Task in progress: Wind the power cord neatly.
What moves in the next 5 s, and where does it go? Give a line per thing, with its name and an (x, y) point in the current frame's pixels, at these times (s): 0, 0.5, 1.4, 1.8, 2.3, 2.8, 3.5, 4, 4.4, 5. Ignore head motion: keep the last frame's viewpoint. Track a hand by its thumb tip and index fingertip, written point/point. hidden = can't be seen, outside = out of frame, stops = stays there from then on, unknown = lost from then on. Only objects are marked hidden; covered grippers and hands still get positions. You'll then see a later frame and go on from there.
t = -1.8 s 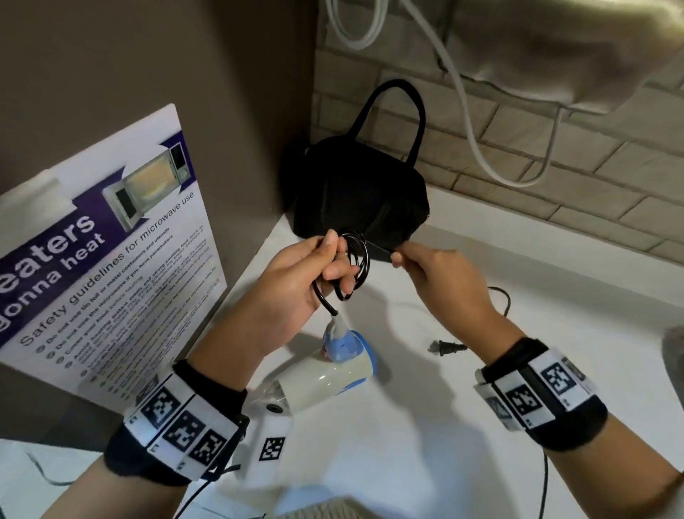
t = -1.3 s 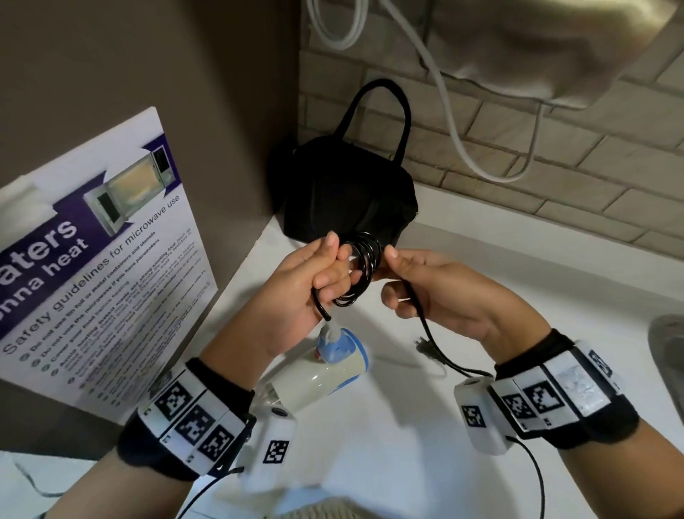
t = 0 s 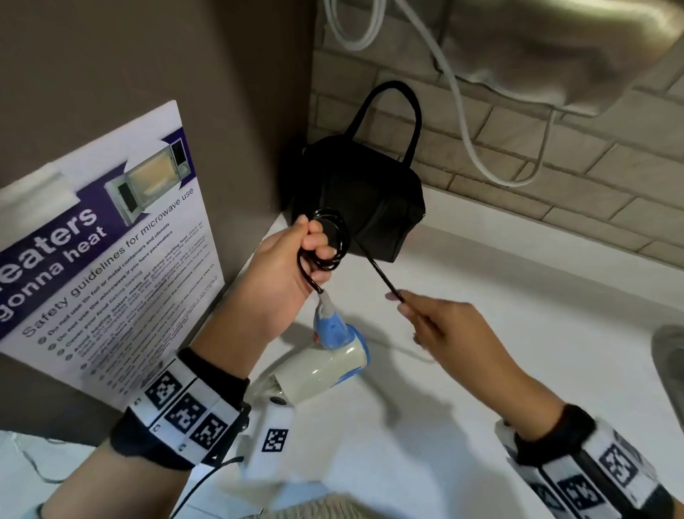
black power cord: (328, 242) (301, 246) (378, 281) (365, 267) (344, 248) (342, 249) (380, 282) (379, 287) (376, 286) (383, 263)
left hand: (307, 217)/(313, 227) (288, 218)/(294, 218) (363, 257)/(395, 271) (337, 239)/(356, 257) (317, 224)/(331, 236) (320, 224)/(334, 233) (363, 244)/(377, 276) (361, 246)/(365, 284) (364, 244)/(367, 275) (365, 252)/(380, 268)
right hand: (403, 305)/(387, 295) (492, 456)/(420, 374) (433, 139)/(426, 143) (397, 246)/(391, 246) (428, 324)/(412, 309) (437, 466)/(407, 407) (377, 218)/(385, 237) (374, 264)/(386, 271) (386, 276)/(375, 279) (411, 254)/(400, 260)

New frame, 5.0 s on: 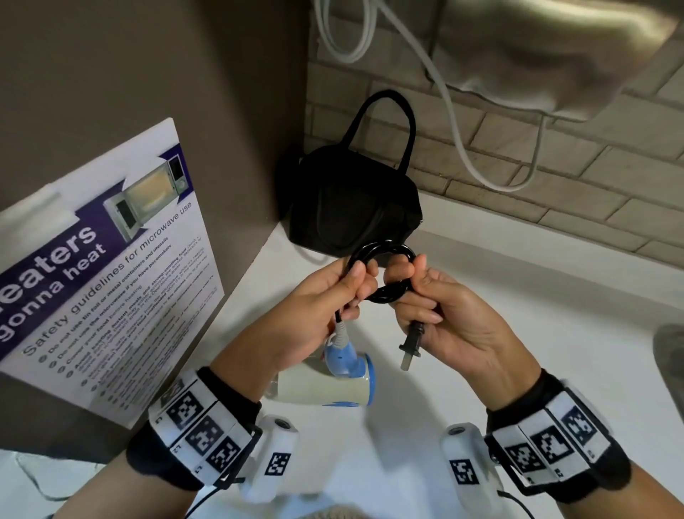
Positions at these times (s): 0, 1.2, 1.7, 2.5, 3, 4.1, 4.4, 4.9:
black power cord: (381, 272) (371, 295) (371, 302) (368, 293) (368, 298) (369, 285) (365, 279) (368, 276)
white and blue hair dryer: (331, 377) (316, 390) (315, 391) (314, 387) (316, 391) (318, 385) (319, 383) (323, 384)
left hand: (362, 262)/(378, 277) (355, 276)/(369, 295) (354, 276)/(363, 297) (353, 260)/(347, 294) (350, 261)/(348, 297) (350, 257)/(355, 288) (342, 254)/(350, 287) (349, 255)/(357, 281)
right hand: (408, 263)/(397, 268) (405, 244)/(381, 289) (389, 268)/(374, 292) (444, 274)/(426, 286) (356, 294)/(355, 297) (379, 283)/(360, 269) (377, 275)/(362, 264) (341, 282)/(349, 268)

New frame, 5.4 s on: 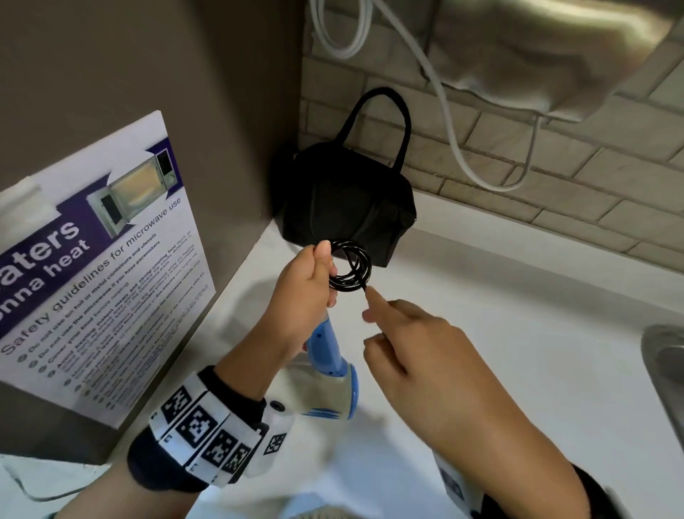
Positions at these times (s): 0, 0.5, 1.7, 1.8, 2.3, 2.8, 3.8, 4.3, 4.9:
black power cord: (348, 266) (348, 269) (346, 274) (350, 279) (355, 285) (352, 290) (359, 282) stops
white and blue hair dryer: (322, 381) (319, 383) (310, 382) (310, 383) (311, 389) (308, 382) (310, 389) (317, 393) (318, 386)
left hand: (323, 240)/(334, 274) (342, 238)/(339, 268) (333, 237)/(315, 276) (338, 241)/(316, 281) (345, 248)/(326, 288) (355, 268)/(355, 289) (338, 253)/(340, 284) (345, 261)/(355, 276) (346, 256)/(351, 277)
right hand: (368, 328)/(347, 276) (376, 346)/(355, 325) (398, 281)/(375, 280) (414, 277)/(394, 289) (354, 298)/(346, 292) (365, 292)/(362, 294) (385, 262)/(375, 258) (381, 274)/(380, 259) (362, 284)/(361, 274)

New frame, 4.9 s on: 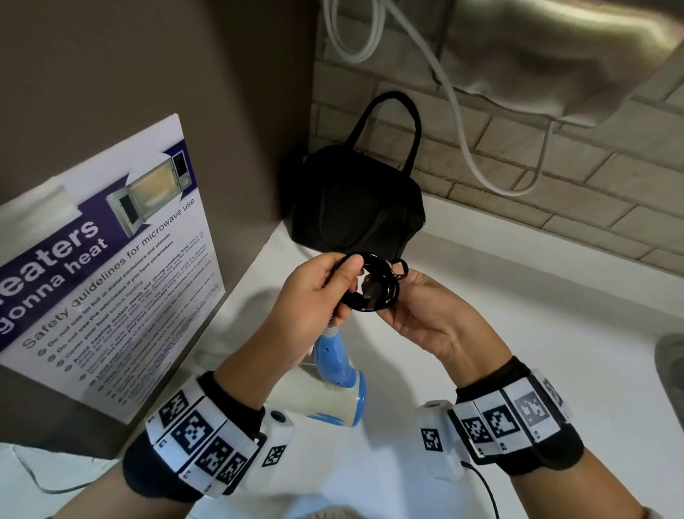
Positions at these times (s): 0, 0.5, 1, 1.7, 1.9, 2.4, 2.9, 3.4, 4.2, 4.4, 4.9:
black power cord: (371, 282) (372, 279) (373, 276) (354, 272) (356, 269) (347, 262) (370, 272) (368, 270) (373, 278) (373, 280) (384, 288)
left hand: (356, 258)/(360, 280) (362, 256)/(367, 276) (362, 253)/(362, 268) (347, 241)/(353, 255) (362, 247)/(355, 253) (366, 244)/(341, 254) (376, 253)/(367, 254) (363, 245)/(356, 251) (371, 251)/(376, 253) (367, 252)/(368, 255) (380, 260)/(378, 256)
right hand: (370, 287)/(370, 277) (381, 263)/(367, 264) (364, 282)/(353, 264) (364, 363)/(343, 350) (356, 348)/(346, 350) (374, 330)/(360, 363) (385, 306)/(362, 298) (383, 297)/(372, 273) (382, 281)/(372, 256) (373, 287)/(372, 265) (386, 294)/(383, 287)

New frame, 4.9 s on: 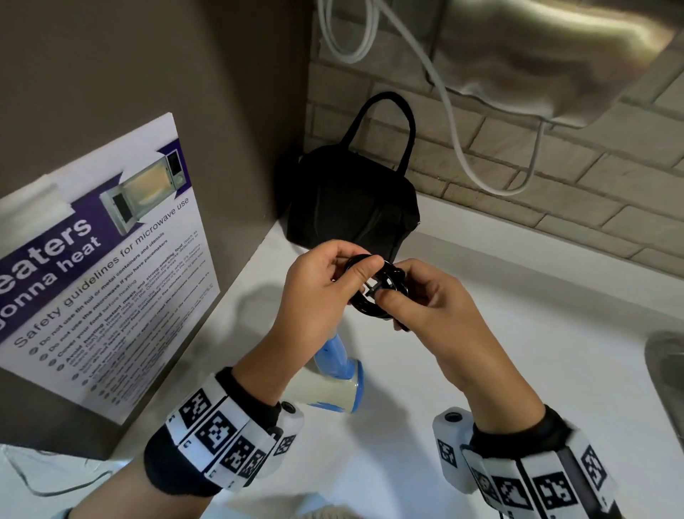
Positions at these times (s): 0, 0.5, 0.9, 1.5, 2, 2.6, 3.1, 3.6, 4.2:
black power cord: (377, 286) (379, 286) (388, 287) (378, 276) (381, 278) (385, 282) (385, 279) (383, 265) (390, 270)
left hand: (374, 258)/(372, 254) (364, 281)/(374, 258) (370, 269)/(382, 261) (362, 260)/(361, 259) (368, 265)/(363, 261) (372, 270)/(372, 262) (371, 263)/(376, 257) (358, 254)/(366, 247) (370, 260)/(374, 251)
right hand: (379, 292)/(377, 285) (383, 292)/(375, 274) (389, 299)/(398, 293) (388, 280)/(380, 266) (386, 275)/(386, 276) (392, 279)/(377, 266) (393, 282)/(400, 244) (409, 283)/(398, 262) (394, 278)/(404, 274)

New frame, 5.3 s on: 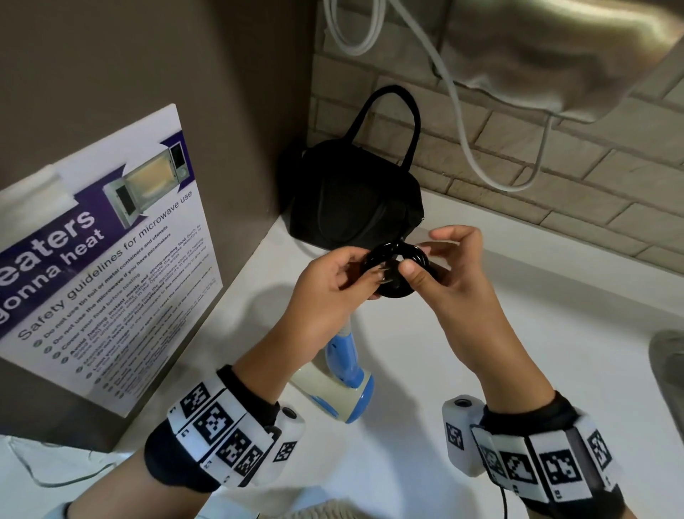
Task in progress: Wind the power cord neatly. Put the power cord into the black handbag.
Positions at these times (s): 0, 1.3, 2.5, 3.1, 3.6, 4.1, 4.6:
black power cord: (394, 268) (371, 229) (353, 230) (366, 230) (387, 238) (428, 235) (446, 286)
white and blue hair dryer: (337, 383) (339, 375) (351, 381) (349, 379) (348, 386) (352, 378) (371, 399)
left hand: (379, 271)/(383, 259) (368, 221)/(385, 216) (377, 210)/(375, 212) (389, 225)/(387, 214) (367, 206)/(389, 206) (359, 274)/(378, 277) (399, 358)/(381, 359)
right hand: (404, 262)/(425, 235) (384, 246)/(366, 265) (375, 283)/(372, 276) (383, 291)/(374, 289) (402, 248)/(390, 243) (429, 252)/(422, 246) (444, 297)/(435, 294)

